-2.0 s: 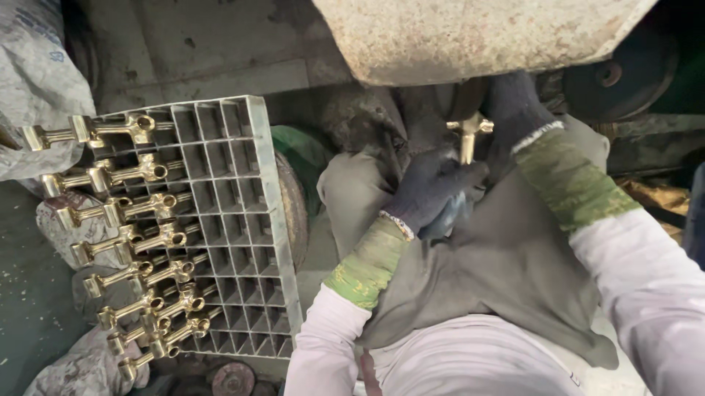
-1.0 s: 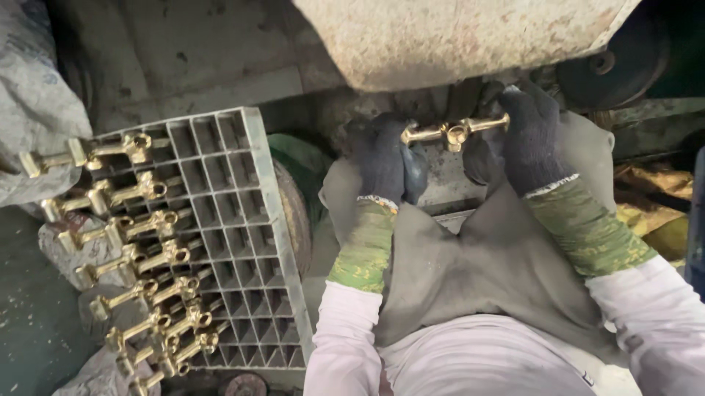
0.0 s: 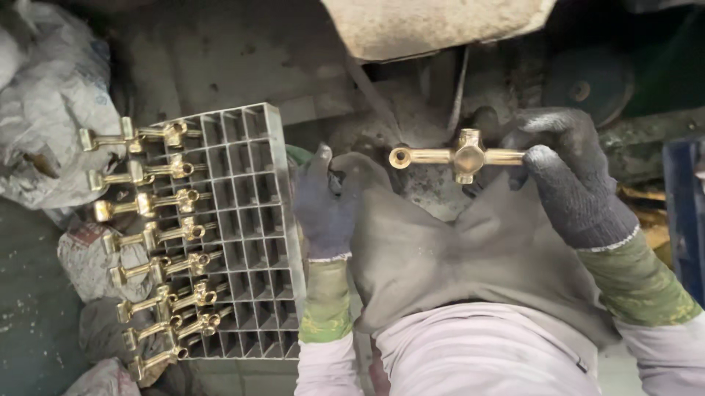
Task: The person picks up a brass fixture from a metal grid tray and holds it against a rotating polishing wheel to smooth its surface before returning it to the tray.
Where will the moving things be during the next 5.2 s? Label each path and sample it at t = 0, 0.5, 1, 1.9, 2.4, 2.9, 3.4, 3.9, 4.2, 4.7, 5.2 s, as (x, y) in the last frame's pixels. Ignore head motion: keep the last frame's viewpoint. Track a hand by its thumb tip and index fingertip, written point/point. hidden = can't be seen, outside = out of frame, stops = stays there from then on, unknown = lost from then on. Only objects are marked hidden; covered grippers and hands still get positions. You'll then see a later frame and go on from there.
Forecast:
brass cross-shaped faucet body: (469, 156) (470, 164) (460, 103) (480, 99) (482, 103) (488, 101) (504, 139) (468, 111) (463, 102) (472, 102) (479, 97)
left hand: (358, 167)/(327, 142) (397, 146)/(391, 137) (404, 92)/(404, 84) (414, 92)/(412, 82) (415, 109)/(422, 105) (428, 109)/(434, 114) (419, 131)/(432, 123) (415, 108)/(410, 105) (399, 95)/(399, 89) (401, 93)/(411, 96) (409, 97)/(411, 86)
right hand: (531, 151)/(529, 122) (533, 154)/(523, 141) (490, 101)/(498, 88) (508, 97)/(522, 88) (511, 103)/(502, 90) (519, 82)/(505, 84) (552, 120)/(554, 124) (510, 107)/(510, 100) (492, 85)/(499, 79) (501, 82)/(499, 88) (510, 82)/(520, 76)

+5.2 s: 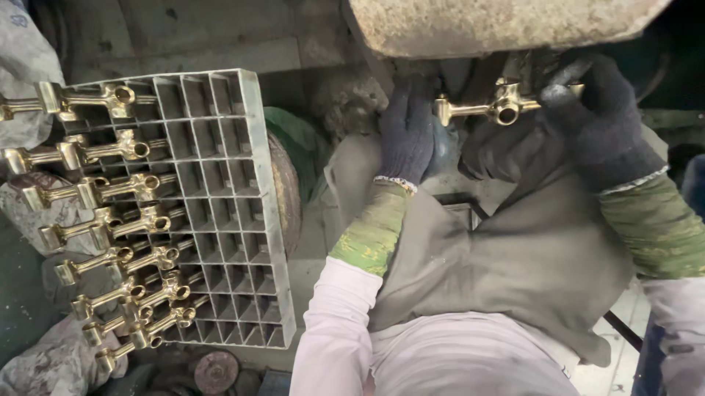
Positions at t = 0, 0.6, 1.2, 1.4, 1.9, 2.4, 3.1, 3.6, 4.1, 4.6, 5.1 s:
brass cross-shaped faucet body: (506, 106) (506, 102) (514, 166) (485, 174) (438, 113) (430, 105) (418, 109) (404, 112) (439, 173) (436, 110) (432, 103)
left hand: (423, 94)/(426, 79) (432, 101)/(437, 104) (416, 133)/(437, 143) (408, 149)/(410, 139) (375, 102)/(383, 97) (366, 93)/(380, 104) (367, 106)/(368, 103) (353, 105)/(364, 107) (403, 200)/(388, 164) (374, 97)/(386, 95) (370, 85)/(382, 100)
right hand: (546, 94)/(558, 88) (543, 99)/(530, 92) (567, 167)/(573, 154) (543, 194)/(559, 153) (494, 101)/(486, 87) (487, 89)/(474, 100) (489, 107)/(487, 89) (460, 127)/(460, 113) (503, 136)/(487, 149) (500, 97)/(499, 79) (493, 76)/(478, 89)

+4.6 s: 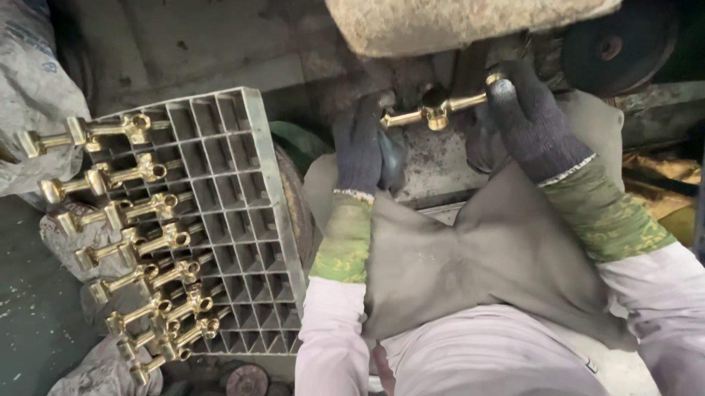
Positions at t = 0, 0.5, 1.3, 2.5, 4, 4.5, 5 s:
brass cross-shaped faucet body: (434, 110) (429, 103) (415, 110) (442, 222) (470, 131) (457, 152) (466, 149)
left hand: (372, 104)/(383, 100) (367, 92)/(380, 105) (368, 107)/(368, 100) (393, 249)/(385, 229) (446, 111)/(456, 115) (443, 119)/(442, 126) (426, 117)/(440, 130)
right hand: (496, 91)/(494, 73) (488, 71)/(474, 85) (475, 107)/(475, 86) (507, 168)/(488, 167) (458, 153)/(445, 135) (449, 171)/(435, 133) (472, 143)/(451, 168)

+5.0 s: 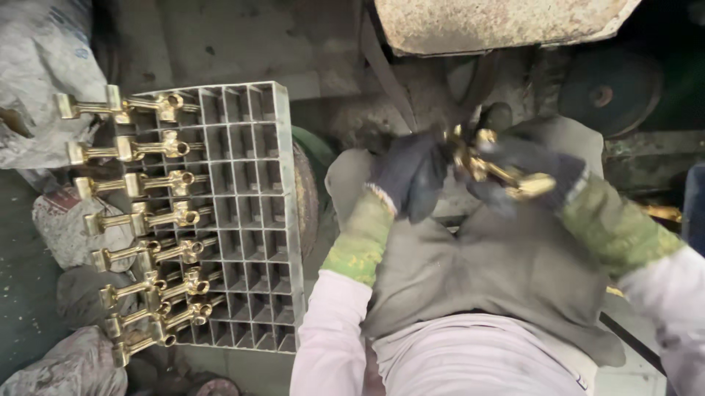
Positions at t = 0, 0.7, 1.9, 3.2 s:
brass cross-shaped faucet body: (474, 161) (500, 179) (468, 152) (395, 241)
left hand: (438, 130)/(449, 143) (456, 173)/(454, 172) (455, 132)/(455, 126) (409, 260)/(389, 229)
right hand: (481, 152)/(459, 175) (479, 199)/(491, 156) (464, 174)/(458, 143) (433, 242)/(420, 214)

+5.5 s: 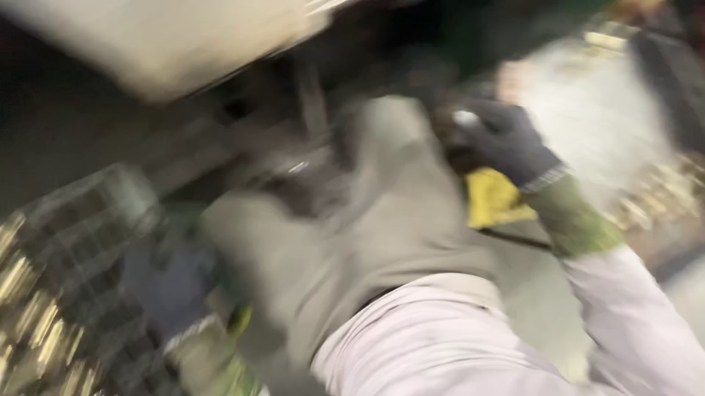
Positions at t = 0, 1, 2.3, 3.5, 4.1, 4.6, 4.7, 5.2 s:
brass cross-shaped faucet body: hidden outside (549, 77) (542, 27) (506, 43) (491, 45) (492, 41) (546, 51)
left hand: (167, 238)/(164, 230) (437, 77)/(438, 66) (490, 73)/(495, 62) (480, 22)/(485, 28) (467, 39)/(482, 44) (449, 35)/(453, 38) (448, 25)/(451, 28) (521, 74)/(517, 47)
right hand: (460, 118)/(462, 117) outside (614, 63)/(601, 57) outside (568, 37)/(573, 21) (538, 63)/(548, 23) (540, 58)/(551, 19) (585, 54)/(556, 56)

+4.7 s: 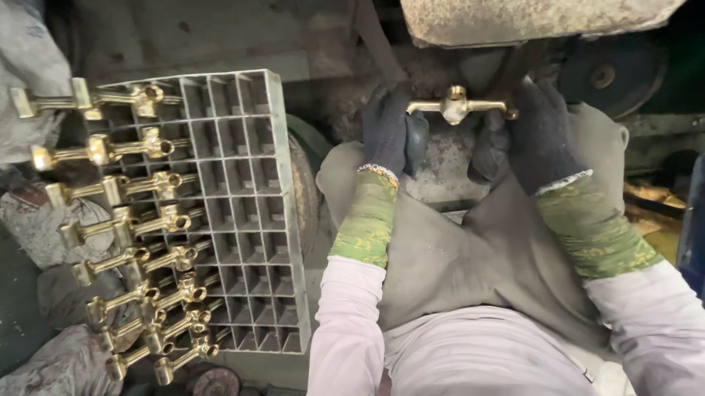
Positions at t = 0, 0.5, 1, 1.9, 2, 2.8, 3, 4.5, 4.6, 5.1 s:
brass cross-shaped faucet body: (455, 106) (517, 181) (513, 215) (491, 108) (495, 102) (479, 121) (468, 110) (458, 112) (457, 108) (487, 129)
left hand: (403, 91)/(407, 89) (493, 215)/(483, 194) (467, 206)/(470, 176) (444, 102)/(446, 111) (446, 111)/(445, 104) (434, 98)/(446, 101) (423, 93)/(433, 101) (437, 71)/(435, 67) (435, 81)/(432, 77) (430, 140)/(432, 121)
right hand: (510, 123)/(517, 83) (563, 178)/(529, 168) (533, 141)/(487, 174) (502, 119)/(489, 95) (516, 115)/(502, 95) (553, 106)/(534, 122) (513, 105)/(530, 84) (462, 161)/(456, 151) (462, 151)/(460, 155) (549, 119)/(539, 117)

